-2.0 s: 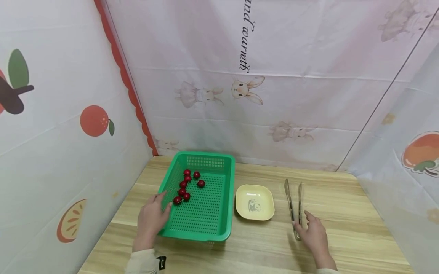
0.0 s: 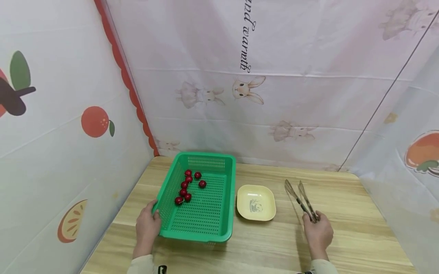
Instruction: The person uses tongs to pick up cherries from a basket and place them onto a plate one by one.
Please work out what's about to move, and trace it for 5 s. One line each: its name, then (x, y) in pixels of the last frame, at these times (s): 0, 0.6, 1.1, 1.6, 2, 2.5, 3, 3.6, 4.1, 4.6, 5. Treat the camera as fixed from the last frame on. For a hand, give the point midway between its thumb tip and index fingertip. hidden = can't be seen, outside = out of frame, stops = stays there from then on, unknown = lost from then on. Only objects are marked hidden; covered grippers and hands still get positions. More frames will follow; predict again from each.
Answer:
metal tongs: (303, 203) (300, 201) (294, 196) (286, 191) (276, 185) (262, 178) (248, 175) (232, 170) (222, 170) (212, 173) (210, 175)
right hand: (308, 213) (305, 211) (300, 207) (291, 200) (282, 193) (269, 187) (256, 181) (240, 176) (227, 173) (215, 175) (216, 177)

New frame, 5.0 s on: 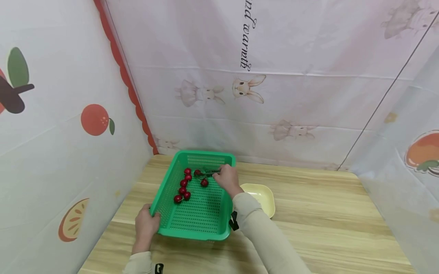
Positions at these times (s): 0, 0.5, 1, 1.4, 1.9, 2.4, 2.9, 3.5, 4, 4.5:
metal tongs: (209, 174) (207, 173) (206, 170) (205, 172) (205, 170) (207, 169) (216, 170) (225, 171) (234, 174) (251, 184)
red cherry: (198, 173) (198, 173) (198, 173) (198, 173) (195, 171) (197, 169) (204, 168) (209, 166) (213, 165) (227, 171)
right hand: (215, 175) (213, 175) (212, 171) (211, 172) (212, 171) (215, 170) (219, 173) (230, 175) (241, 180) (259, 192)

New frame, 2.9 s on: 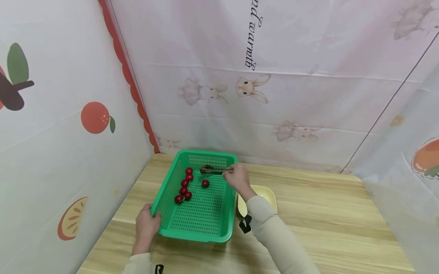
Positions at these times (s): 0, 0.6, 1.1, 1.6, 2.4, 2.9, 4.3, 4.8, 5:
metal tongs: (218, 170) (228, 172) (237, 175) (255, 185) (270, 200) (271, 204) (261, 186) (246, 179) (240, 178)
red cherry: (206, 169) (212, 167) (217, 165) (230, 172) (247, 182) (250, 187) (246, 196) stops
right hand: (222, 174) (233, 176) (244, 181) (263, 194) (278, 210) (279, 213) (269, 194) (254, 185) (247, 184)

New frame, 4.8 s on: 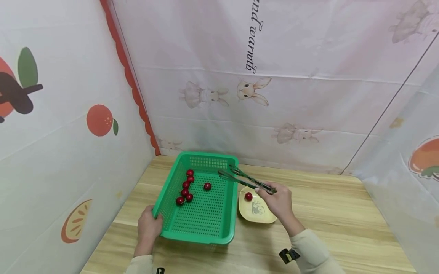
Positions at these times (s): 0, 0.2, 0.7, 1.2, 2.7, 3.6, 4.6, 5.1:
metal tongs: (248, 180) (241, 180) (228, 180) (219, 183) (209, 180) (221, 180) (243, 187) (258, 193)
red cherry: (207, 186) (207, 186) (207, 186) (207, 186) (203, 181) (206, 178) (222, 175) (235, 177)
right hand: (255, 186) (249, 185) (234, 183) (225, 182) (218, 177) (227, 182) (251, 193) (267, 201)

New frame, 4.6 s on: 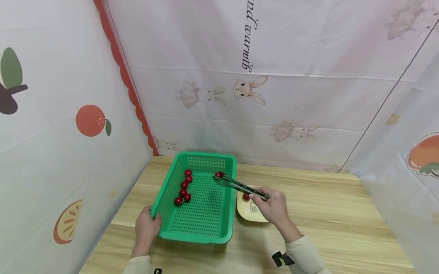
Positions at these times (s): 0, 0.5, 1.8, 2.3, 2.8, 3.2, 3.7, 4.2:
metal tongs: (241, 186) (256, 192) (276, 203) (276, 202) (268, 192) (260, 183) (245, 176) (230, 169)
red cherry: (219, 176) (232, 178) (255, 188) (256, 196) stops
right hand: (249, 193) (265, 200) (283, 211) (283, 210) (276, 201) (266, 191) (252, 182) (237, 173)

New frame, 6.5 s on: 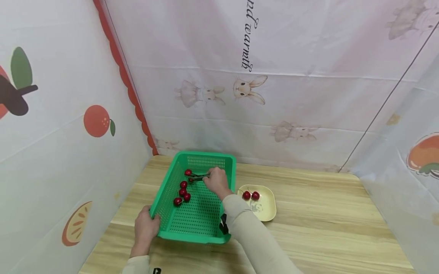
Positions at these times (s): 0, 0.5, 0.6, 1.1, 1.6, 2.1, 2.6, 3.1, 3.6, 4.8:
metal tongs: (200, 177) (201, 175) (202, 174) (213, 180) (222, 182) (238, 184) (253, 189) (271, 195) (282, 204) (274, 197)
red cherry: (191, 180) (192, 176) (194, 176) (200, 178) (206, 177) (218, 176) (231, 178) (250, 179) (264, 188) (266, 201)
right hand: (204, 179) (204, 172) (205, 172) (217, 179) (228, 184) (244, 190) (260, 197) (279, 204) (290, 213) (280, 206)

